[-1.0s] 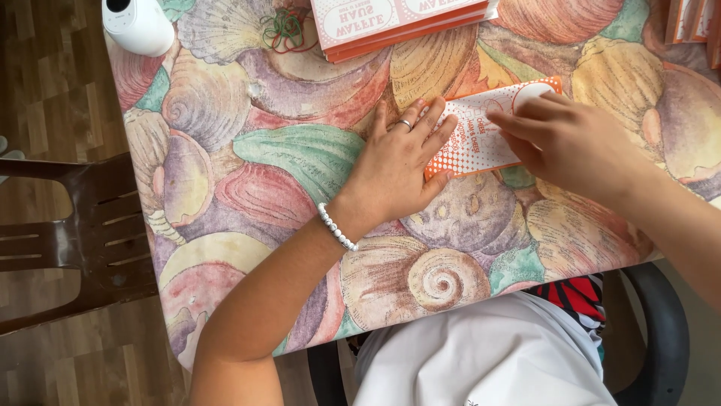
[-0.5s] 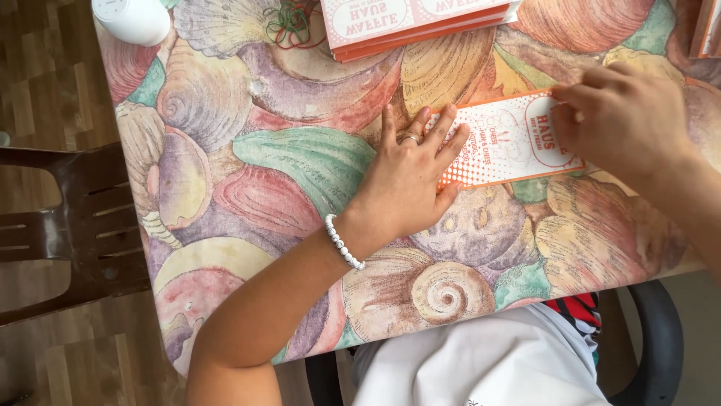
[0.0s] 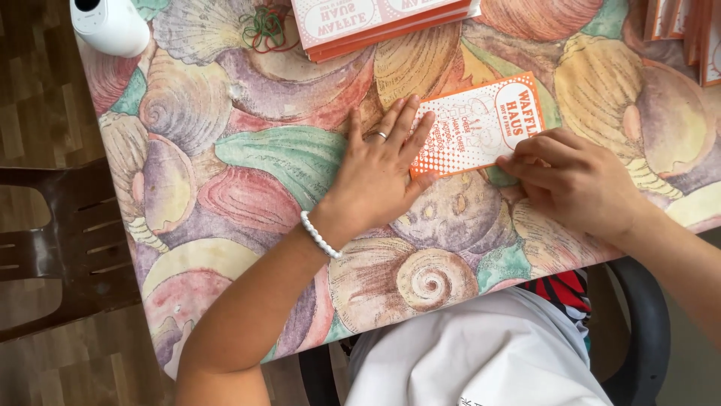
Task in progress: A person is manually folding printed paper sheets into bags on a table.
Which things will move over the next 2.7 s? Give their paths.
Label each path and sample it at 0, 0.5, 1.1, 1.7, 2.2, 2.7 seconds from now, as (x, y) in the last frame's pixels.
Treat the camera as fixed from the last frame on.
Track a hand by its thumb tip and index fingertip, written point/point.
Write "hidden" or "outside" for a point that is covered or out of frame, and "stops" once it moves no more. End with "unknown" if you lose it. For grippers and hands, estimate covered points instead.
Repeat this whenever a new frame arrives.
left hand: (439, 171)/(434, 112) (428, 176)/(428, 115) (422, 176)/(424, 120) (421, 178)/(429, 122) (426, 179)/(442, 128) (472, 114)/(458, 69)
right hand: (511, 174)/(498, 166) (532, 170)/(523, 165) (448, 115)/(445, 109) (507, 93)/(501, 77) (457, 94)/(463, 86) unknown

